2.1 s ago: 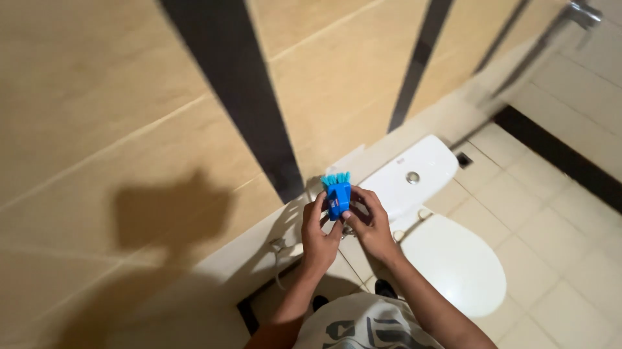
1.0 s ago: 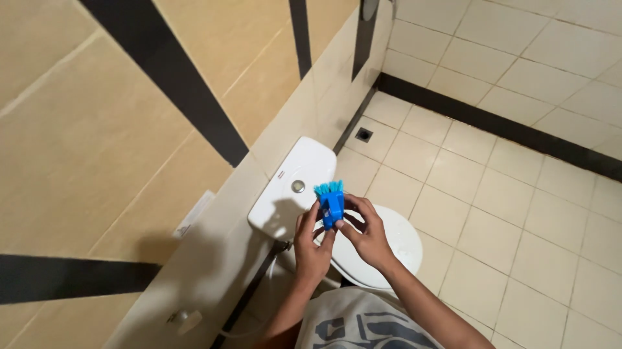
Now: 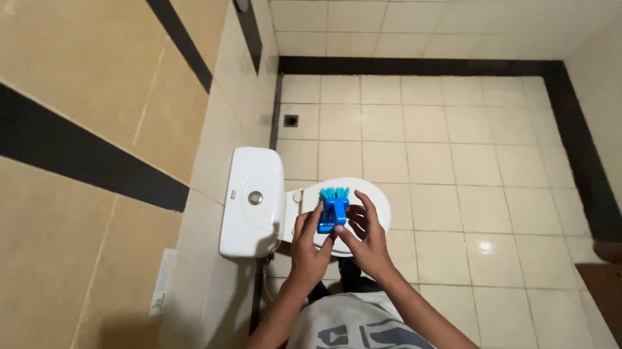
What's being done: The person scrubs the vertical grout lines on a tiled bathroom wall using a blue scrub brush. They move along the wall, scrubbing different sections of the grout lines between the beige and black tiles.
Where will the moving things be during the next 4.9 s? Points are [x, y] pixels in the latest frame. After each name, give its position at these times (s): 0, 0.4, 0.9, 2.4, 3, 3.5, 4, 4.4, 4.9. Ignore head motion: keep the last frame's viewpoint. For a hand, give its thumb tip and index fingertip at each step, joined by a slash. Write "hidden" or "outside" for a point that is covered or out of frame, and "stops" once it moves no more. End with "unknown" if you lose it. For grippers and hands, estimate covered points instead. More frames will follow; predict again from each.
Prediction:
blue scrub brush: [333, 208] [373, 213] [481, 194] [584, 77] [548, 19] outside outside outside outside
left hand: [334, 235]/[321, 202] [366, 238]/[370, 207] [465, 214]/[454, 183] [561, 90]/[561, 65] [535, 30]/[526, 5] outside outside outside outside
right hand: [338, 229]/[355, 192] [366, 237]/[382, 204] [478, 219]/[507, 195] [584, 94]/[614, 86] [554, 40]/[570, 27] outside outside outside outside

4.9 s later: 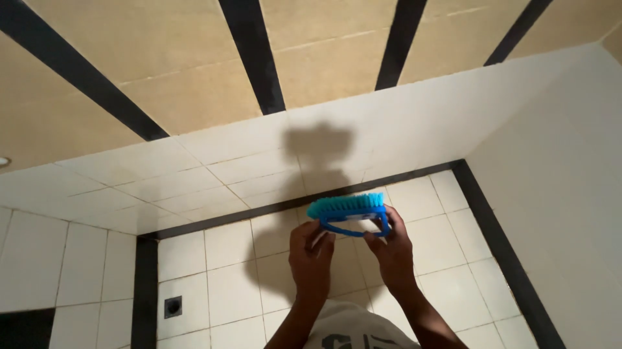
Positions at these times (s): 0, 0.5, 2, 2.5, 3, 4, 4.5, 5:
blue scrub brush: [351, 212] [316, 160] [366, 69] [338, 74] [304, 83] [314, 78] [357, 72] [354, 74]
left hand: [331, 237]/[317, 222] [305, 185]/[284, 163] [364, 87]/[340, 66] [334, 86]/[315, 65] [294, 100]/[280, 84] [311, 98]/[298, 83] [355, 86]/[346, 79] [353, 89]/[343, 81]
right hand: [366, 236]/[378, 206] [333, 181]/[344, 153] [387, 90]/[396, 63] [359, 102]/[364, 70] [327, 108]/[332, 78] [339, 104]/[341, 72] [379, 98]/[384, 67] [377, 100]/[380, 70]

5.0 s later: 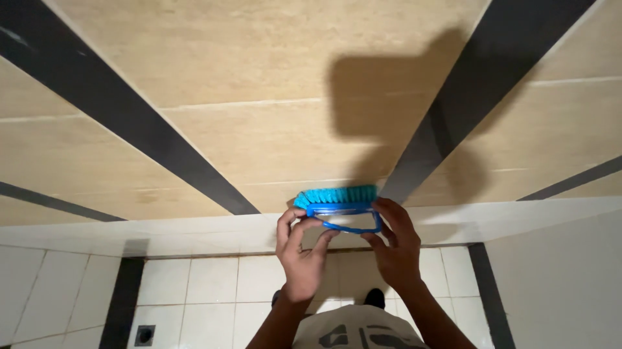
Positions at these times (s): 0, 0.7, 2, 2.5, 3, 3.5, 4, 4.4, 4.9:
blue scrub brush: [339, 207] [270, 209] [336, 207] [385, 206] [344, 207] [278, 210] [251, 212] [274, 209] [340, 206]
left hand: [332, 231]/[319, 224] [262, 234]/[246, 226] [327, 230]/[312, 213] [370, 225]/[365, 213] [328, 230]/[324, 214] [268, 235]/[259, 216] [241, 233]/[227, 212] [264, 230]/[254, 211] [330, 226]/[321, 207]
right hand: [364, 237]/[373, 205] [298, 239]/[300, 214] [359, 236]/[361, 220] [406, 236]/[412, 217] [366, 235]/[371, 213] [301, 237]/[303, 216] [268, 242]/[264, 217] [293, 239]/[286, 216] [359, 238]/[350, 215]

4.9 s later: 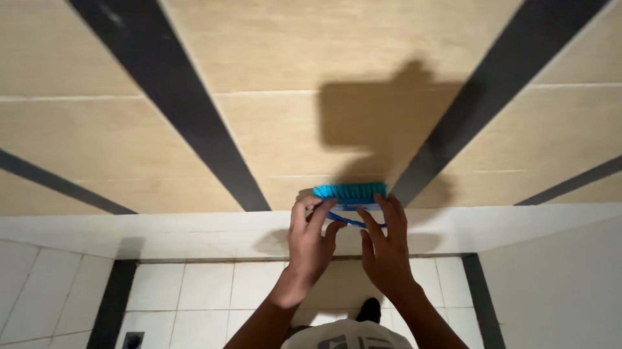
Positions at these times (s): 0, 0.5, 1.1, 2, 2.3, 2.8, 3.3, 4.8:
blue scrub brush: [351, 202] [390, 203] [340, 206] [271, 201] [256, 188] [286, 176] [331, 173] [295, 178]
left hand: [341, 221]/[334, 201] [379, 222]/[373, 197] [328, 224]/[321, 203] [261, 222]/[256, 212] [245, 210]/[237, 196] [274, 204]/[267, 190] [297, 189]/[303, 170] [281, 201]/[289, 181]
right hand: [367, 234]/[360, 211] [408, 232]/[406, 207] [359, 234]/[348, 213] [294, 229]/[278, 221] [276, 222]/[264, 206] [320, 193]/[305, 185] [358, 198]/[349, 180] [320, 189]/[309, 173]

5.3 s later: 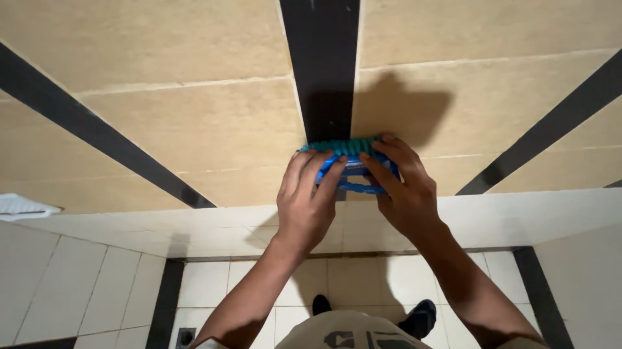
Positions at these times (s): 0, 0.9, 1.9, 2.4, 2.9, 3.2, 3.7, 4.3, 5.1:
blue scrub brush: [350, 164] [452, 151] [586, 141] [593, 145] [544, 169] [559, 160] [611, 122] [553, 159] [570, 151]
left hand: [331, 177]/[341, 159] [431, 168]/[454, 147] [569, 158]/[608, 132] [574, 160]/[611, 138] [535, 182]/[562, 166] [544, 174]/[575, 155] [587, 140]/outside [533, 174]/[568, 155] [548, 170]/[589, 146]
right hand: [368, 172]/[363, 156] [461, 166]/[465, 146] [593, 158]/[602, 136] [594, 157]/[613, 140] [550, 184]/[561, 167] [563, 172]/[581, 155] [619, 141]/outside [565, 175]/[565, 161] [575, 166]/[579, 153]

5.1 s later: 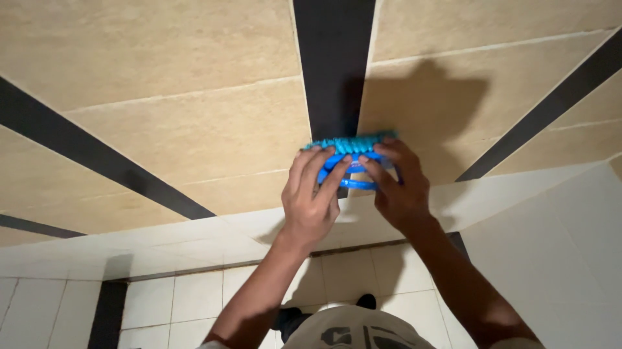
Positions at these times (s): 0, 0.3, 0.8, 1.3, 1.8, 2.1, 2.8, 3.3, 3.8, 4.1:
blue scrub brush: [353, 159] [357, 139] [352, 158] [346, 184] [340, 187] [333, 189] [341, 194] [346, 199] [308, 204] [267, 209]
left hand: [331, 179]/[347, 157] [337, 159]/[347, 138] [334, 175]/[345, 157] [334, 198]/[340, 185] [325, 222]/[309, 199] [317, 209]/[298, 197] [319, 206]/[311, 204] [323, 210]/[316, 208] [284, 219]/[279, 215] [244, 223]/[241, 221]
right hand: [377, 169]/[362, 160] [379, 153]/[369, 134] [371, 169]/[362, 154] [362, 195]/[355, 183] [355, 195]/[346, 182] [354, 201]/[339, 185] [360, 222]/[379, 198] [373, 215]/[382, 197] [334, 218]/[343, 199] [293, 226]/[303, 205]

